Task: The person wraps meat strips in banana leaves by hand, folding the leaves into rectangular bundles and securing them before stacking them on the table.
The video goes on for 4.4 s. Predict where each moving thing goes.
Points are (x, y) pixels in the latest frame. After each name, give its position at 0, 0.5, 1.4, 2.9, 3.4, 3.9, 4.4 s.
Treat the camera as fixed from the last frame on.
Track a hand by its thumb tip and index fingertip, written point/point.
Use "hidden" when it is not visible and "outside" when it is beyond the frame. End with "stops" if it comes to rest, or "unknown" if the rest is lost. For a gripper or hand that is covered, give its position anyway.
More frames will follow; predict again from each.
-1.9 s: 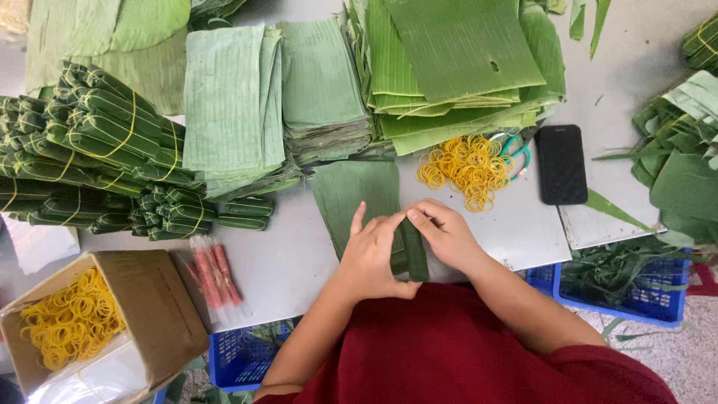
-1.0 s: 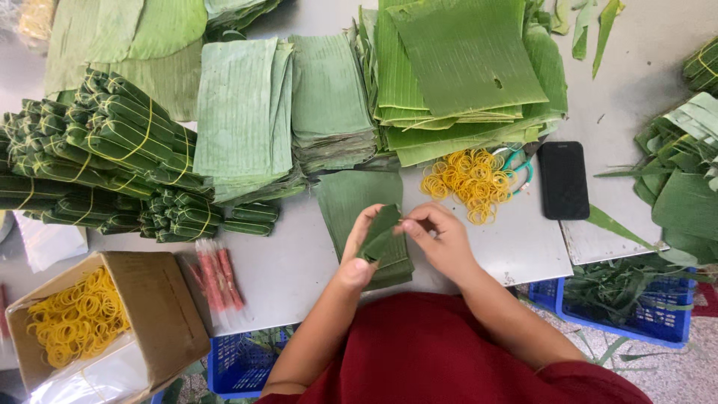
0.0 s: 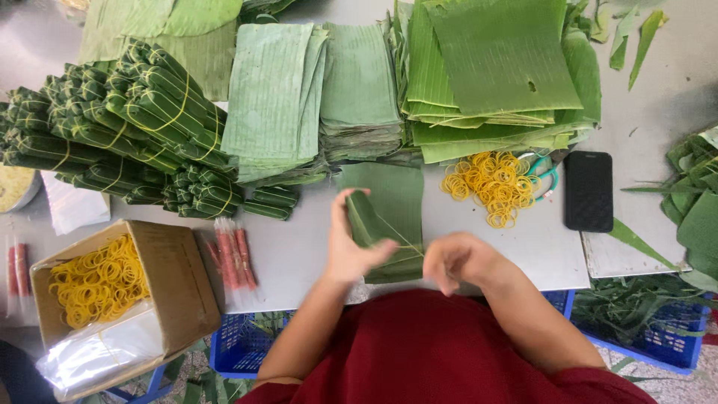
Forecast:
dark green banana leaf bundle: (363, 220) (386, 228) (260, 202) (255, 209) stops
yellow rubber band: (398, 236) (383, 234) hidden hidden hidden hidden hidden
green banana leaf sheet: (505, 56) (505, 56) (490, 59) (368, 142) (250, 176) (306, 184) (126, 276)
left hand: (395, 243)/(355, 193) (410, 254)/(371, 194) (284, 214)/(237, 199) (326, 189)/(359, 167) (276, 174)/(299, 168) (350, 197)/(342, 187) (135, 285)/(129, 266)
right hand: (452, 271)/(424, 278) (404, 258)/(393, 240) (462, 122)/(475, 99) (436, 196)/(427, 190) (529, 172)/(499, 169) (401, 258)/(395, 261) (358, 261)/(361, 255)

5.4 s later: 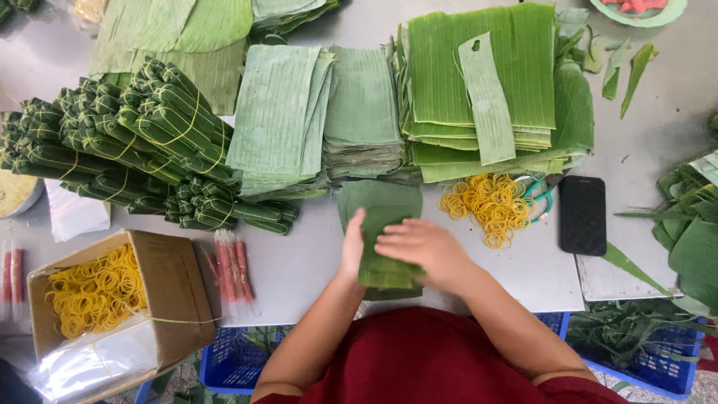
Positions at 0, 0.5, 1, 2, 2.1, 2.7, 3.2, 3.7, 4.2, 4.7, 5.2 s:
green banana leaf sheet: (389, 247) (395, 270) (376, 220) (384, 219) (384, 219) (382, 219) (379, 213) (378, 196) (378, 249) hidden hidden
pink wrapped meat strip: hidden hidden (213, 258) (385, 245) (385, 245) (385, 242) hidden hidden hidden hidden hidden
dark green banana leaf wrapper: (381, 208) (381, 208) (381, 208) (381, 208) (381, 208) (381, 208) (381, 208) (381, 208) (381, 208) (376, 226) (376, 215)
left hand: (374, 217)/(400, 220) (393, 276)/(392, 275) (226, 251)/(211, 263) (359, 240)/(369, 247) (365, 242)/(363, 252) (381, 254)/(379, 241) (379, 236)/(378, 225) (378, 208)/(373, 199) (387, 273)/(385, 263) (383, 260)/(381, 245) (379, 240)/(376, 228)
right hand: (400, 272)/(383, 245) (392, 247)/(400, 244) (376, 262)/(361, 249) (409, 236)/(411, 254) (404, 240)/(414, 249) (395, 258)/(394, 242) (391, 235)/(390, 222) (391, 215)/(384, 200) (393, 258)/(385, 238) (395, 260)/(392, 242) (392, 241)/(387, 222)

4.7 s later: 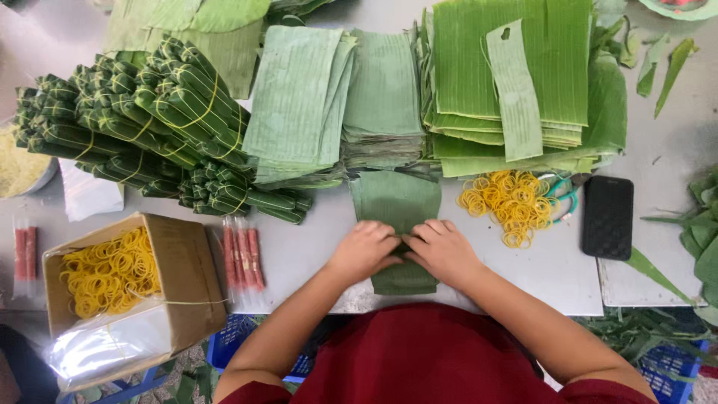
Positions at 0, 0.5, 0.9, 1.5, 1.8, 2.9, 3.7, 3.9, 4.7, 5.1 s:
dark green banana leaf wrapper: (398, 227) (397, 215) (393, 197) (392, 224) (405, 230) (418, 280) (428, 272) (427, 261) (409, 250) (410, 228)
left hand: (396, 257)/(394, 241) (392, 236)/(390, 223) (390, 214)/(386, 192) (399, 232)/(400, 218) (409, 249)/(401, 210) (398, 264)/(428, 246) (403, 270)/(422, 239) (396, 266)/(422, 237) (407, 287)/(399, 220) (404, 273)/(406, 221)
right hand: (408, 257)/(406, 239) (405, 238)/(401, 219) (409, 218)/(397, 196) (407, 234)/(401, 209) (407, 276)/(396, 233) (408, 287)/(394, 253) (405, 281)/(397, 263) (404, 266)/(403, 256) (410, 229)/(412, 233) (413, 231)/(408, 229)

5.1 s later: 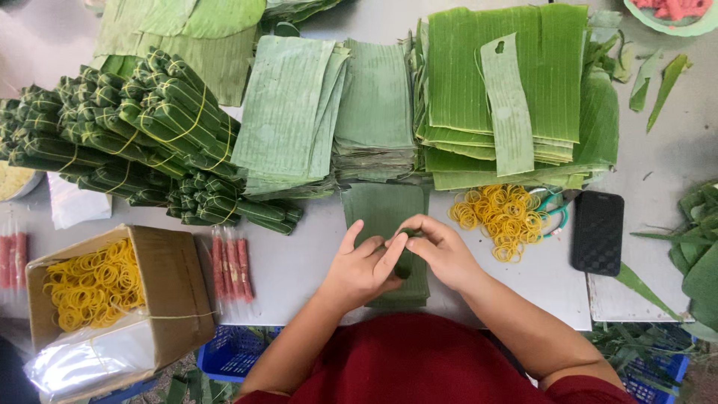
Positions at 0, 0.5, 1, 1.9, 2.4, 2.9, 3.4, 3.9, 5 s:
pale leaf strip with a hole: (508, 105) (508, 105) (508, 105) (508, 105) (508, 105) (508, 105) (508, 105) (508, 105) (456, 71)
dark green banana leaf wrapper: (405, 249) (412, 258) (405, 255) (406, 247) (380, 222) (349, 211) (385, 237) (384, 285) (238, 227)
yellow rubber band: hidden hidden hidden (421, 239) (383, 234) (381, 243) (387, 238) (399, 284) hidden
left hand: (399, 284)/(401, 233) (424, 285)/(404, 227) (418, 287)/(393, 222) (400, 277)/(408, 219) (393, 256)/(369, 192) (358, 228)/(363, 199) (401, 267)/(369, 201) (379, 321)/(391, 244) (287, 219)/(245, 202)
right hand: (409, 242)/(404, 239) (429, 224)/(426, 217) (491, 205)/(499, 204) (424, 246)/(425, 241) (399, 272)/(401, 271) (405, 276)/(412, 272) (406, 259)/(378, 239) (404, 255)/(392, 260) (440, 109)/(454, 109)

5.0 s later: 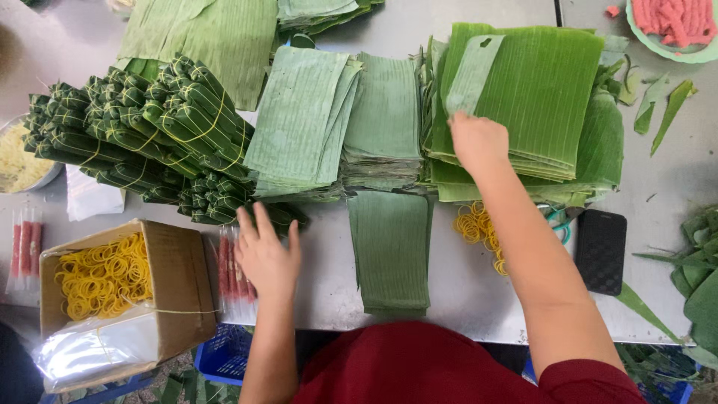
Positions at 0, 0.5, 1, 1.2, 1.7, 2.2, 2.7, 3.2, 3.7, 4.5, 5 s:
pale leaf strip with a hole: (469, 88) (385, 171) (316, 198) (142, 226) (392, 213) (386, 224) (375, 224) (381, 250) (395, 244) (418, 200) (383, 269)
bright green banana leaf sheet: (523, 95) (441, 142) (497, 132) (615, 81) (519, 114) stops
bright green leaf strip: hidden hidden hidden hidden (379, 137) (386, 154) (370, 143) (347, 196) (363, 197) (452, 141) (380, 278)
plain pale leaf strip: hidden hidden hidden hidden hidden (415, 168) (534, 123) (530, 145) stops
left hand: (296, 223)/(257, 203) (395, 170)/(408, 169) (303, 198)/(312, 206) (190, 205)/(198, 194) (392, 218)/(404, 212) (394, 228)/(405, 222) (378, 223)/(379, 207) (369, 211)/(386, 210) (368, 210)/(388, 208) (375, 220)/(381, 205) (371, 219)/(392, 221)
right hand: (451, 123)/(465, 123) (426, 246)/(419, 211) (572, 175)/(560, 152) (634, 154)/(644, 114) (423, 221)/(425, 210) (415, 222)/(409, 219) (546, 121)/(560, 116) (400, 279)/(378, 251) (425, 226)/(414, 196) (408, 220)/(403, 211) (392, 279)/(382, 252)

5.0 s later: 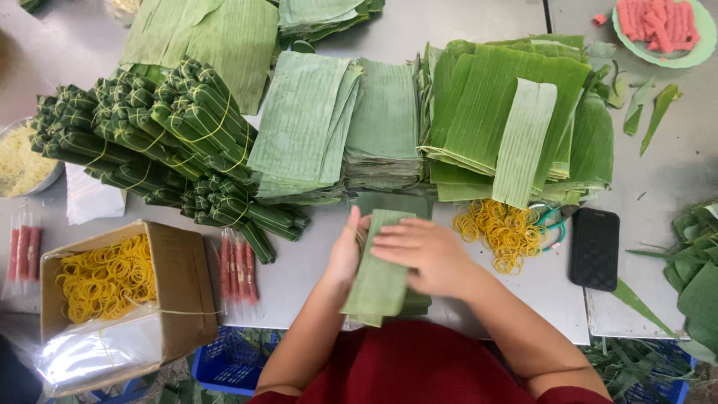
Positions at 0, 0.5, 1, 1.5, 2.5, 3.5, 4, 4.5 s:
pale leaf strip with a hole: (381, 265) (402, 262) (400, 232) (387, 250) (392, 253) (396, 248) stops
bright green leaf strip: (378, 275) (400, 271) (383, 214) (381, 223) (385, 220) (388, 218) stops
pink wrapped meat strip: (226, 268) (226, 268) (226, 268) (221, 266) (375, 254) (387, 253) (390, 252) hidden
left hand: (368, 219)/(388, 221) (392, 252)/(387, 251) (283, 358)/(275, 349) (223, 270)/(218, 277) (366, 259)/(369, 261) (386, 277)/(387, 262) (389, 283)/(380, 252) (392, 272)/(388, 264)
right hand: (391, 274)/(380, 248) (400, 241)/(413, 238) (414, 253)/(404, 237) (395, 286)/(380, 263) (396, 271)/(389, 260) (400, 281)/(395, 264) (409, 284)/(401, 265) (407, 273)/(402, 260)

